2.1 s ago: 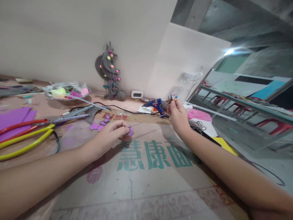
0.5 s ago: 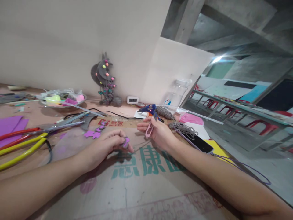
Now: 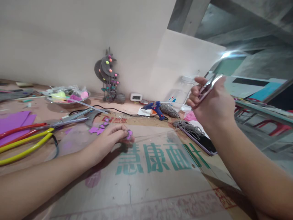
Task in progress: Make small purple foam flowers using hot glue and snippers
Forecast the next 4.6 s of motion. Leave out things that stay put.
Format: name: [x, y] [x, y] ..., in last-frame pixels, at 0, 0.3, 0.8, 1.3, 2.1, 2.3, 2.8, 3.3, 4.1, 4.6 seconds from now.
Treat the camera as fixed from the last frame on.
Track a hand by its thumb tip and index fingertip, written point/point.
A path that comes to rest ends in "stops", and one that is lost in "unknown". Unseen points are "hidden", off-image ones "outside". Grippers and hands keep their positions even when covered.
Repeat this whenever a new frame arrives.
pink thread snips: [208, 87] [147, 125] [149, 135] [149, 137] [151, 137] [151, 137] [150, 134] [139, 135] stops
purple foam flower on twine: [129, 135] [126, 129] [131, 134] [133, 141] [132, 144] [132, 145] [133, 143] [130, 138] stops
left hand: [129, 132]/[128, 137] [126, 127]/[127, 130] [130, 133]/[130, 138] [135, 139]/[139, 137] [134, 139]/[134, 141] [134, 140]/[135, 143] [134, 141]/[134, 143] [132, 135]/[130, 138] stops
right hand: [217, 77]/[194, 82] [147, 129]/[140, 122] [140, 137]/[136, 135] [140, 138]/[138, 141] [141, 136]/[140, 139] [141, 137]/[139, 139] [141, 135]/[140, 135] [142, 140]/[137, 133] [141, 139]/[136, 135] [142, 138]/[136, 134]

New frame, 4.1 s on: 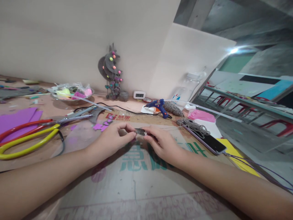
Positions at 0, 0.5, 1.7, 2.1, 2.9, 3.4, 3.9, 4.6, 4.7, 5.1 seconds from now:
pink thread snips: [143, 133] [144, 132] [143, 132] [144, 130] [150, 134] [157, 136] [150, 133] [145, 132] stops
left hand: [135, 134]/[133, 137] [136, 134]/[134, 137] [134, 134]/[133, 137] [135, 130]/[135, 135] [137, 135]/[135, 138] [139, 136]/[141, 137] [138, 134]/[136, 139] stops
right hand: [145, 136]/[140, 132] [146, 135]/[140, 131] [146, 136]/[140, 131] [147, 135]/[141, 129] [147, 137]/[141, 130] [151, 136]/[146, 136] [147, 135]/[146, 131] [146, 136]/[143, 133] stops

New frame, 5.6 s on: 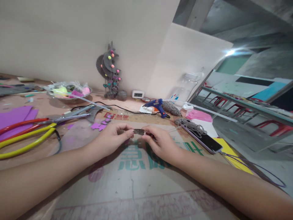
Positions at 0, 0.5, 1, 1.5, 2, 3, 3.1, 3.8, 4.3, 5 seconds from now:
pink thread snips: [142, 132] [144, 130] [142, 132] [142, 132] [142, 131] [148, 123] [151, 121] [143, 132] [144, 142] [150, 134]
left hand: [136, 132]/[134, 138] [136, 129]/[133, 137] [135, 129]/[133, 137] [135, 130]/[133, 137] [135, 129]/[132, 137] [135, 130]/[133, 137] [135, 129]/[133, 137] [135, 131]/[133, 136] [129, 137]/[136, 134] [136, 137]/[133, 144]
right hand: [143, 136]/[141, 135] [145, 133]/[143, 132] [143, 135]/[142, 135] [144, 134]/[142, 136] [144, 135]/[142, 134] [150, 127]/[146, 126] [151, 126]/[146, 124] [142, 136]/[140, 129] [140, 144]/[137, 139] [144, 134]/[144, 137]

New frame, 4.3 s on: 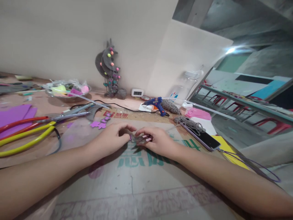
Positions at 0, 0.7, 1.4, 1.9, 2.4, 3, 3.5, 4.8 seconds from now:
pink thread snips: [144, 139] [150, 132] [149, 131] [151, 128] [149, 129] [153, 121] [152, 124] [154, 120]
purple foam flower on twine: [130, 137] [135, 136] [134, 136] [132, 138] [130, 140] [133, 137] [136, 136] [129, 127]
left hand: [129, 135]/[135, 132] [135, 135]/[133, 142] [135, 133]/[132, 139] [139, 141]/[137, 132] [134, 132]/[134, 135] [131, 114]/[128, 128] [141, 141]/[133, 138] [119, 110]/[122, 116]
right hand: [140, 142]/[136, 137] [143, 132]/[143, 134] [141, 133]/[140, 136] [141, 130]/[137, 135] [137, 131]/[142, 145] [145, 124]/[143, 131] [142, 127]/[136, 135] [147, 123]/[146, 129]

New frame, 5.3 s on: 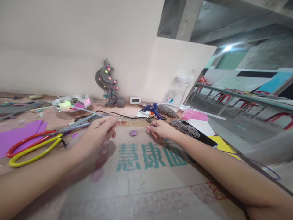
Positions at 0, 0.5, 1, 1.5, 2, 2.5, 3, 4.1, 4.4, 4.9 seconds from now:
pink thread snips: [151, 123] [151, 123] [151, 122] [151, 123] [150, 123] [150, 123] hidden [145, 127] stops
left hand: [116, 117]/[108, 134] [126, 137]/[125, 144] [119, 121]/[119, 125] [125, 144]/[128, 139] [137, 134]/[136, 134] [130, 135]/[134, 135] [130, 135]/[131, 137] [131, 135]/[132, 139] [131, 134]/[132, 138] [131, 134]/[133, 137]
right hand: [147, 128]/[148, 133] [147, 127]/[149, 133] [147, 127]/[148, 133] [147, 128]/[148, 133] [146, 128]/[147, 133] [148, 124]/[145, 117] unknown

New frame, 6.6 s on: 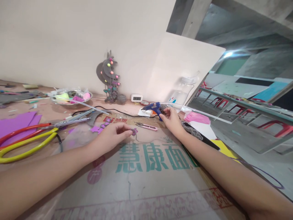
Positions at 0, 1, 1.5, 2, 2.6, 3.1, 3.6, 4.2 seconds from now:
blue hot glue gun: [155, 109] [158, 121] [161, 132] [157, 136] stops

